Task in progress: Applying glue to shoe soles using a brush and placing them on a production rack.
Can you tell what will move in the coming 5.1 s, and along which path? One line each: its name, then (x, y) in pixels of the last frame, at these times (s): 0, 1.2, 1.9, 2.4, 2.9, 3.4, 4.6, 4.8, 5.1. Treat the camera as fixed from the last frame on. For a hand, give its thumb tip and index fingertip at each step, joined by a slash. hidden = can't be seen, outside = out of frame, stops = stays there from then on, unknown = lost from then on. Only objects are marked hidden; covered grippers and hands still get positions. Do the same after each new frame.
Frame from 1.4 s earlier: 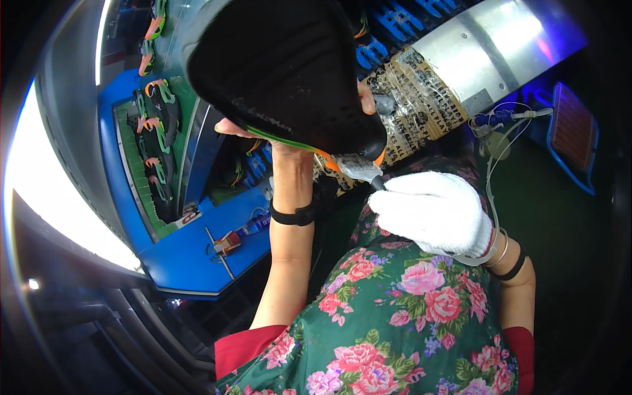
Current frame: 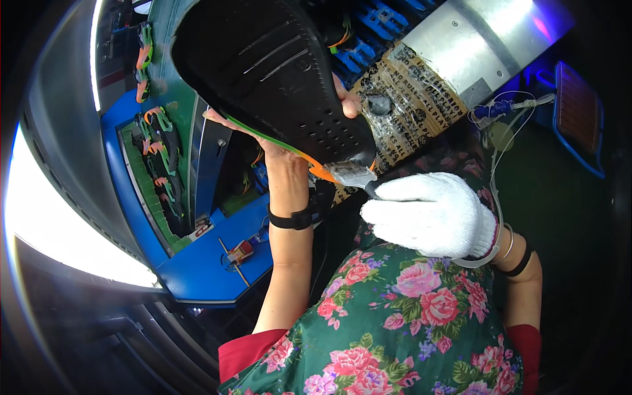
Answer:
black shoe sole with orange and green trim: (276, 84) (294, 88) (291, 92) (320, 77) (346, 70) (364, 28) (333, 18) (340, 13) (309, 27)
glue brush with feed tube: (368, 187) (358, 186) (361, 190) (383, 168) (432, 125) (446, 95) (416, 88) (422, 81) (400, 88)
left hand: (203, 124)/(329, 78) (206, 108)/(335, 60) (209, 105)/(329, 56) (231, 69)/(341, 38) (277, 50)/(355, 32) (284, 71)/(306, 37) (208, 61)/(199, 57) (213, 71)/(200, 63) (194, 84)/(189, 78)
right hand: (390, 232)/(381, 218) (385, 235)/(373, 218) (385, 238)/(374, 223) (418, 207)/(401, 205) (455, 133)/(440, 111) (445, 112)/(443, 85) (442, 95)/(425, 76) (446, 98)/(436, 80) (430, 95)/(403, 73)

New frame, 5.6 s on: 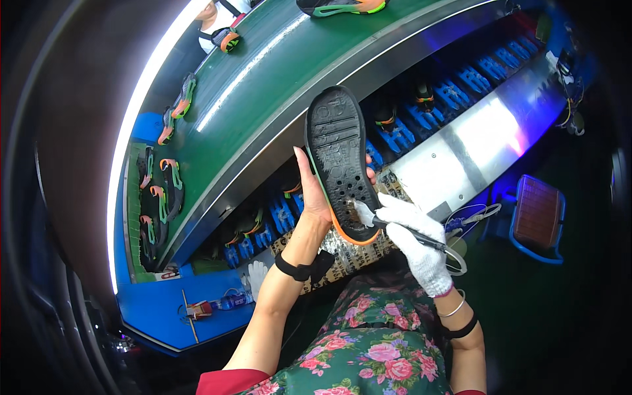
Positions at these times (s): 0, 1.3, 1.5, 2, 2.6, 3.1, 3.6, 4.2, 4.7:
black shoe sole with orange and green trim: (341, 163) (314, 185) (323, 189) (362, 199) (359, 217) (370, 215) (373, 212) (370, 234) (354, 228)
glue brush with feed tube: (380, 222) (357, 252) (347, 277) (354, 268) (368, 260) (401, 233) (409, 248) (368, 226) (341, 266)
left hand: (294, 150)/(361, 144) (251, 182)/(329, 148) (256, 179)/(337, 153) (311, 170)/(380, 184) (322, 173)/(380, 193) (363, 216)/(382, 215) (332, 225)/(375, 212) (345, 238)/(390, 227) (334, 239)/(374, 231)
right hand: (392, 229)/(383, 210) (372, 273)/(365, 265) (368, 287)/(361, 279) (373, 292)/(357, 284) (377, 269)/(374, 257) (397, 249)/(397, 232) (411, 268)/(415, 254) (382, 272)/(363, 256) (368, 283)/(355, 273)

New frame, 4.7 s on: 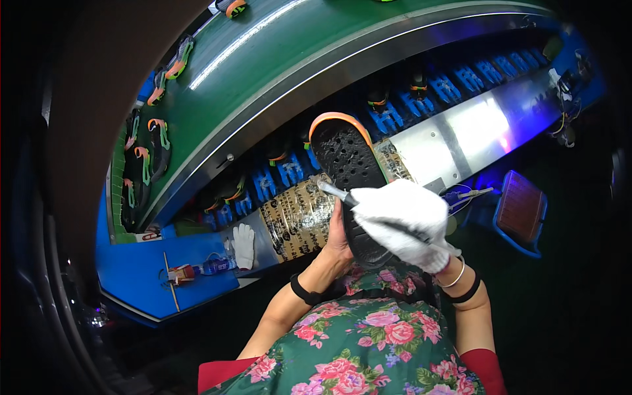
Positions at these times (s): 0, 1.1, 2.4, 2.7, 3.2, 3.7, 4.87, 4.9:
black shoe sole with orange and green trim: (353, 183) (337, 161) (343, 143) (364, 146) (382, 165) (385, 168) (374, 170) (372, 169)
glue brush with feed tube: (349, 199) (357, 195) (348, 239) (351, 228) (361, 232) (360, 231) (402, 120) (397, 123)
left hand: (332, 193)/(371, 188) (290, 173)/(345, 143) (304, 146)/(365, 139) (318, 146)/(363, 147) (340, 156)/(366, 162) (351, 157)/(371, 166) (348, 164)/(383, 166) (348, 165)/(384, 167)
right hand: (372, 221)/(363, 204) (374, 223)/(366, 208) (370, 247)/(358, 236) (370, 247)/(355, 239) (383, 256)/(365, 247) (382, 249)/(363, 242) (410, 155)/(401, 143) (410, 151)/(400, 140)

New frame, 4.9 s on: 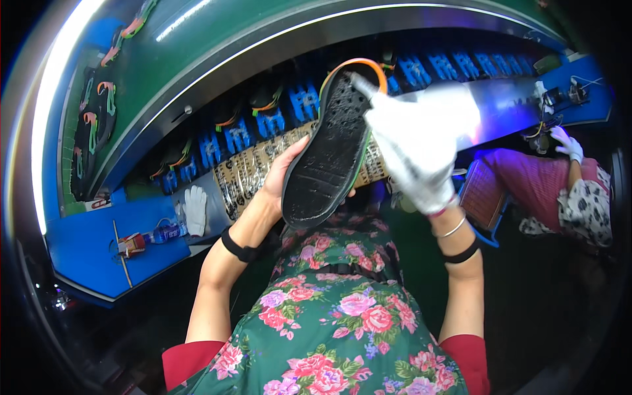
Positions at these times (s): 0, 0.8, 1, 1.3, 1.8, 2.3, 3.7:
black shoe sole with orange and green trim: (333, 145) (124, 80) (123, 76) (121, 69) stops
glue brush with feed tube: (373, 97) (338, 190) (337, 194) (352, 186) (372, 183) (409, 192) (374, 144)
black shoe sole with orange and green trim: hidden hidden hidden hidden hidden outside (345, 171)
left hand: (306, 135)/(347, 142) (129, 99)/(159, 66) (133, 100)/(154, 71) (135, 71)/(112, 89) (172, 26)/(114, 35) outside (280, 150)/(357, 142)
right hand: (382, 132)/(373, 118) (345, 198)/(341, 182) (346, 201)/(344, 187) (361, 194)/(361, 180) (382, 190)/(381, 179) (412, 202)/(414, 190) (386, 195)/(389, 179)

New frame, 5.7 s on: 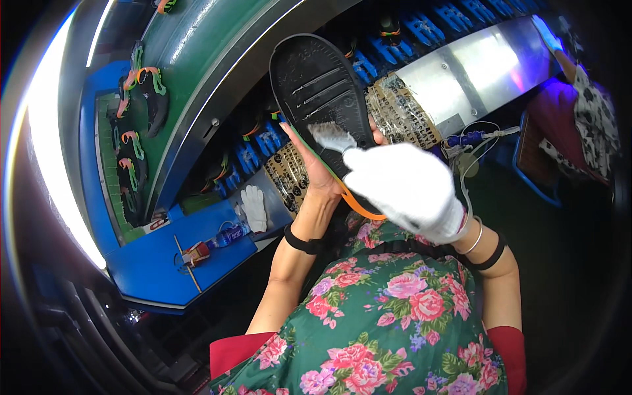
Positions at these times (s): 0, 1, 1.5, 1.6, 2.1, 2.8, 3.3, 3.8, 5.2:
glue brush with feed tube: (353, 150) (358, 176) (363, 185) (366, 180) (367, 182) (372, 176) (358, 213) (365, 191) (407, 76)
black shoe sole with orange and green trim: (329, 123) (291, 116) (282, 113) (279, 111) (276, 106) (283, 102) (330, 108) (373, 117) (368, 99)
left hand: (276, 130)/(357, 108) (242, 145)/(324, 103) (233, 155)/(324, 104) (227, 154)/(318, 102) (225, 158)/(322, 96) (227, 149)/(318, 92) (246, 121)/(347, 71) (320, 89)/(375, 100) (321, 108)/(387, 82)
right hand: (376, 192)/(355, 175) (379, 209)/(365, 199) (384, 205)/(376, 189) (382, 207)/(376, 195) (390, 210)/(378, 193) (385, 202)/(379, 191) (384, 238)/(371, 227) (387, 220)/(367, 212) (432, 117)/(421, 88)

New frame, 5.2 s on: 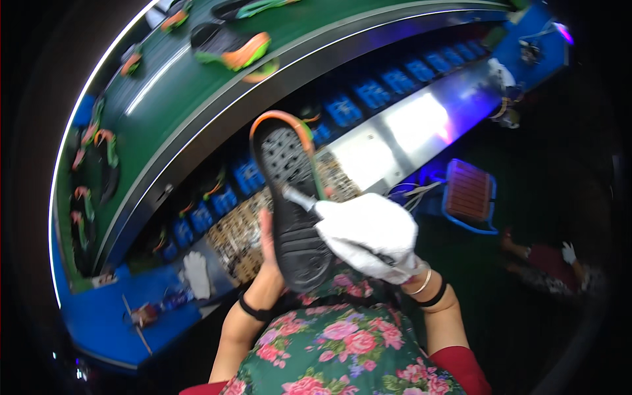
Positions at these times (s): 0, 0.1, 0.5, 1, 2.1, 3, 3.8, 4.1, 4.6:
glue brush with feed tube: (316, 207) (314, 194) (289, 202) (292, 199) (287, 241) (289, 277) (294, 268) (307, 175) (328, 199)
black shoe sole with orange and green trim: (291, 200) (293, 198) (305, 200) (282, 198) (245, 187) (294, 187) (294, 178) (295, 204) (148, 198)
left hand: (253, 207)/(308, 184) (258, 202)/(312, 181) (273, 220)/(314, 208) (253, 203)/(305, 182) (220, 196)/(271, 160) (240, 185)/(293, 177) (255, 182)/(290, 179) (267, 207)/(304, 200) (113, 240)/(154, 169)
right hand: (332, 236)/(324, 223) (334, 228)/(317, 213) (303, 235)/(287, 230) (314, 232)/(301, 212) (307, 265)/(292, 260) (313, 293)/(298, 290) (312, 268)/(304, 261) (322, 191)/(314, 186) (342, 205)/(338, 191)

